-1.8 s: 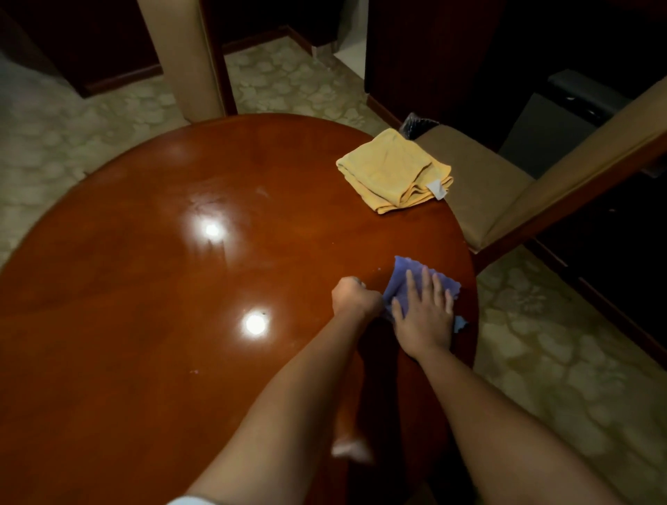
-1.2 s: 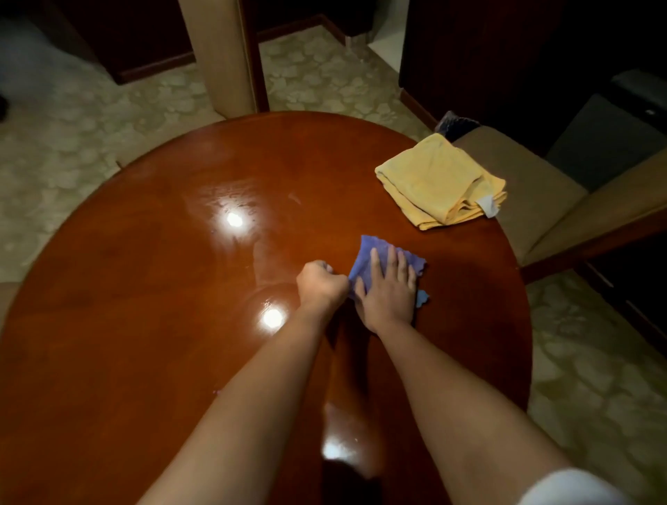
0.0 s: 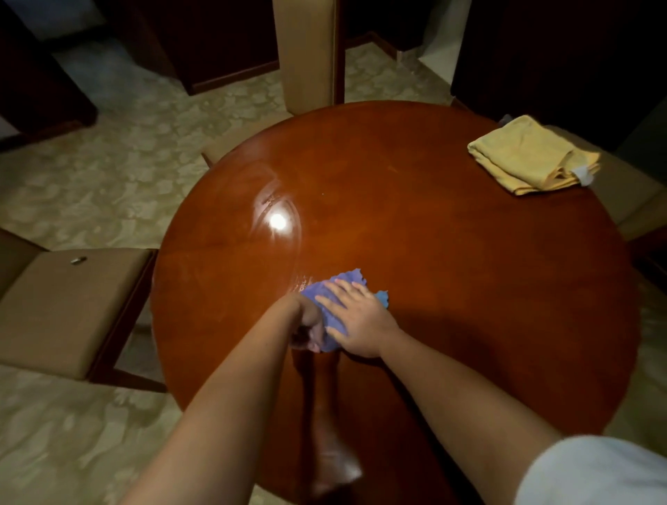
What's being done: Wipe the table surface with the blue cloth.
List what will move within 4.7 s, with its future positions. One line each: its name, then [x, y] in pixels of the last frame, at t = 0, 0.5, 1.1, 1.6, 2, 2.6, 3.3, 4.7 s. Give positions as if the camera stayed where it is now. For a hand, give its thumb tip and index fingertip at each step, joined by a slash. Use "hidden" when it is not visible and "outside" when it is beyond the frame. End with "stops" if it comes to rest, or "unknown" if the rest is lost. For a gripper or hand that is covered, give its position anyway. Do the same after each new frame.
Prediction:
blue cloth: [339, 307] [362, 343] [396, 357] [359, 324] [351, 343] [375, 350] [407, 323] [395, 397]
left hand: [313, 344]/[316, 352] [337, 385]/[338, 394] [367, 398]/[368, 403] [317, 350]/[318, 345] [323, 387]/[319, 317] [364, 374]/[338, 315] [383, 339]/[393, 274] [393, 383]/[392, 353]
right hand: [327, 328]/[324, 304] [352, 364]/[340, 331] [386, 376]/[375, 338] [339, 340]/[343, 314] [337, 366]/[332, 335] [362, 372]/[351, 337] [391, 335]/[390, 295] [403, 396]/[419, 380]

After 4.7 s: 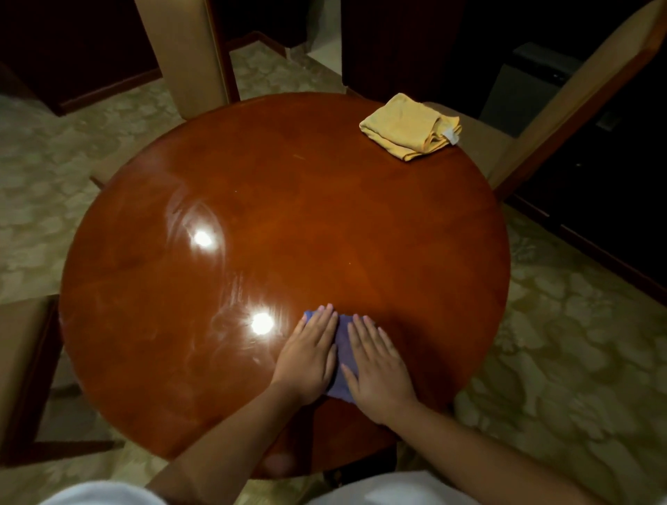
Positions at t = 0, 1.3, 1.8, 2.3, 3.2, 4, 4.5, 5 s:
blue cloth: [342, 354] [356, 272] [350, 331] [339, 389] [352, 330] [375, 264] [402, 243] [432, 221]
left hand: [337, 343]/[332, 318] [327, 298]/[323, 298] [328, 344]/[339, 322] [317, 411]/[311, 391] [341, 330]/[339, 309] [368, 258]/[377, 232] [397, 237]/[403, 211] [430, 211]/[430, 191]
right hand: [347, 350]/[360, 335] [369, 312]/[371, 300] [360, 348]/[366, 334] [351, 405]/[369, 413] [349, 337]/[365, 320] [378, 263]/[388, 240] [408, 239]/[414, 219] [439, 216]/[441, 198]

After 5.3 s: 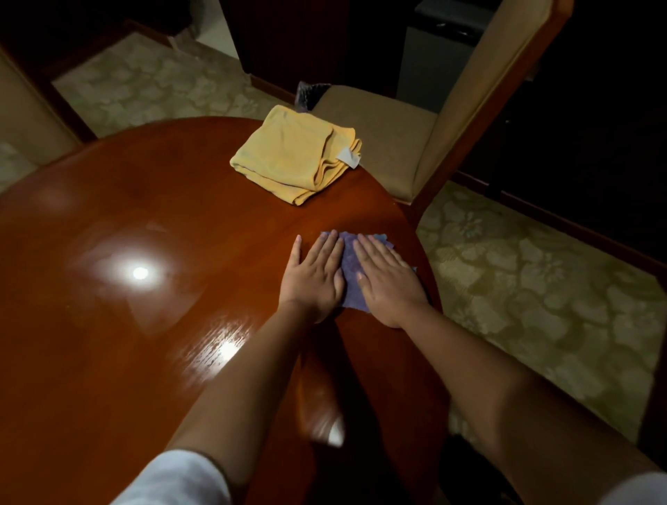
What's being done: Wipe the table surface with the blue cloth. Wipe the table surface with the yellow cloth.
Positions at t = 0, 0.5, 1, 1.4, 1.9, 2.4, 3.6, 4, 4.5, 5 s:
blue cloth: [354, 271] [367, 235] [358, 214] [355, 216] [347, 207] [348, 204] [356, 200] stops
folded yellow cloth: [296, 153] [296, 153] [296, 153] [296, 153] [296, 153] [296, 153] [292, 152] [292, 172] [291, 164] [255, 160]
left hand: [347, 268]/[343, 231] [355, 231]/[342, 202] [352, 215]/[334, 191] [356, 220]/[328, 196] [351, 213]/[320, 193] [320, 208]/[320, 211] [273, 146]/[259, 150] [278, 150]/[242, 171] [262, 135]/[244, 139] [201, 134]/[191, 132]
right hand: [360, 270]/[356, 233] [371, 227]/[355, 203] [364, 208]/[347, 182] [366, 209]/[364, 179] [356, 198]/[351, 172] [356, 195]/[351, 168] [314, 107]/[312, 96] [297, 136]/[304, 104] [291, 115]/[285, 87] [252, 91]/[240, 54]

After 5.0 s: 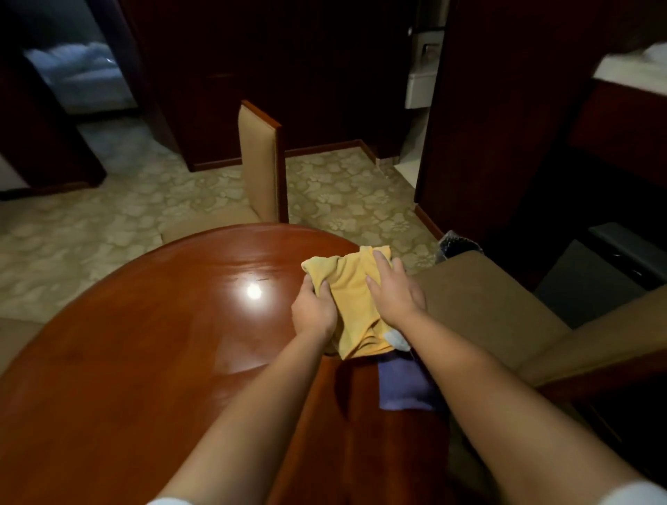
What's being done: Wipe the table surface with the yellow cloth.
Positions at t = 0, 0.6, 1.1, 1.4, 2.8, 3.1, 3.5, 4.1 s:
folded yellow cloth: [352, 302] [269, 464] [281, 492] [306, 499] outside outside outside outside
left hand: [321, 281]/[319, 273] [251, 483]/[218, 426] outside/[235, 453] outside/[251, 471] outside outside outside outside
right hand: [369, 271]/[376, 245] [277, 410]/[291, 397] [279, 431]/[299, 410] [325, 439]/[323, 439] outside/[323, 498] outside outside outside

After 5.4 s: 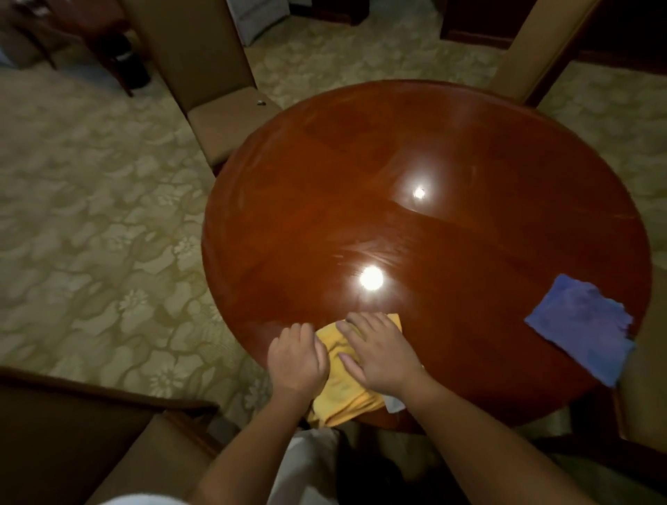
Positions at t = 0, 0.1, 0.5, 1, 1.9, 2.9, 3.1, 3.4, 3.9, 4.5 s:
folded yellow cloth: [349, 369] [347, 365] [318, 327] [319, 338] [264, 288] [269, 323] [260, 308] [244, 276] [232, 214] [254, 279]
left hand: [315, 339]/[310, 346] [313, 333]/[308, 340] [290, 300]/[286, 307] [288, 319]/[287, 324] [229, 262]/[229, 275] [225, 292]/[236, 310] [218, 280]/[227, 297] [207, 252]/[214, 266] [204, 187]/[209, 201] [224, 253]/[227, 267]
right hand: [339, 352]/[341, 325] [337, 345]/[339, 320] [312, 308]/[316, 288] [310, 318]/[313, 296] [255, 271]/[263, 254] [256, 302]/[266, 283] [249, 287]/[257, 269] [235, 257]/[243, 241] [227, 196]/[239, 185] [249, 261]/[260, 246]

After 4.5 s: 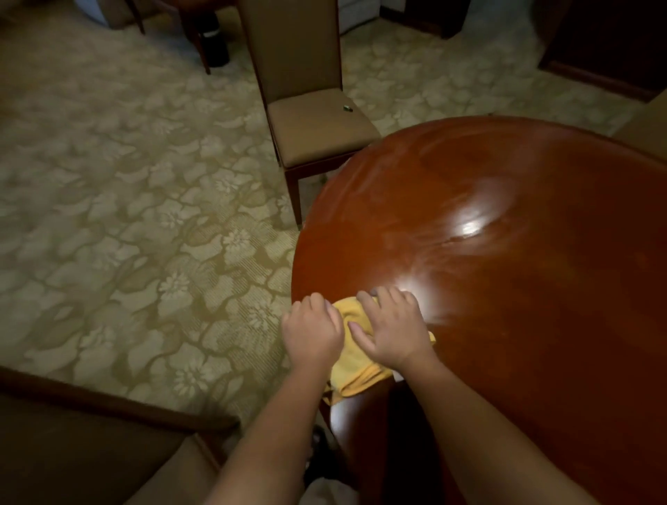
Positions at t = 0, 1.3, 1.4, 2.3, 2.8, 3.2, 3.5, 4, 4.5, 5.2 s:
folded yellow cloth: [354, 346] [397, 292] [397, 290] [458, 407] [467, 287] [467, 276] [473, 345] outside outside [563, 343]
left hand: [324, 305]/[323, 321] [376, 250]/[370, 261] [378, 246]/[371, 259] [431, 353]/[422, 363] [450, 242]/[440, 254] [452, 236]/[442, 248] [455, 296]/[445, 309] [525, 472]/[510, 476] [544, 470]/[527, 473] [553, 292]/[536, 300]
right hand: [352, 322]/[363, 301] [399, 268]/[410, 255] [399, 265]/[411, 252] [461, 375]/[468, 354] [471, 263]/[481, 252] [474, 253]/[485, 245] [480, 317]/[492, 303] outside/[569, 477] outside/[581, 471] [575, 318]/[585, 307]

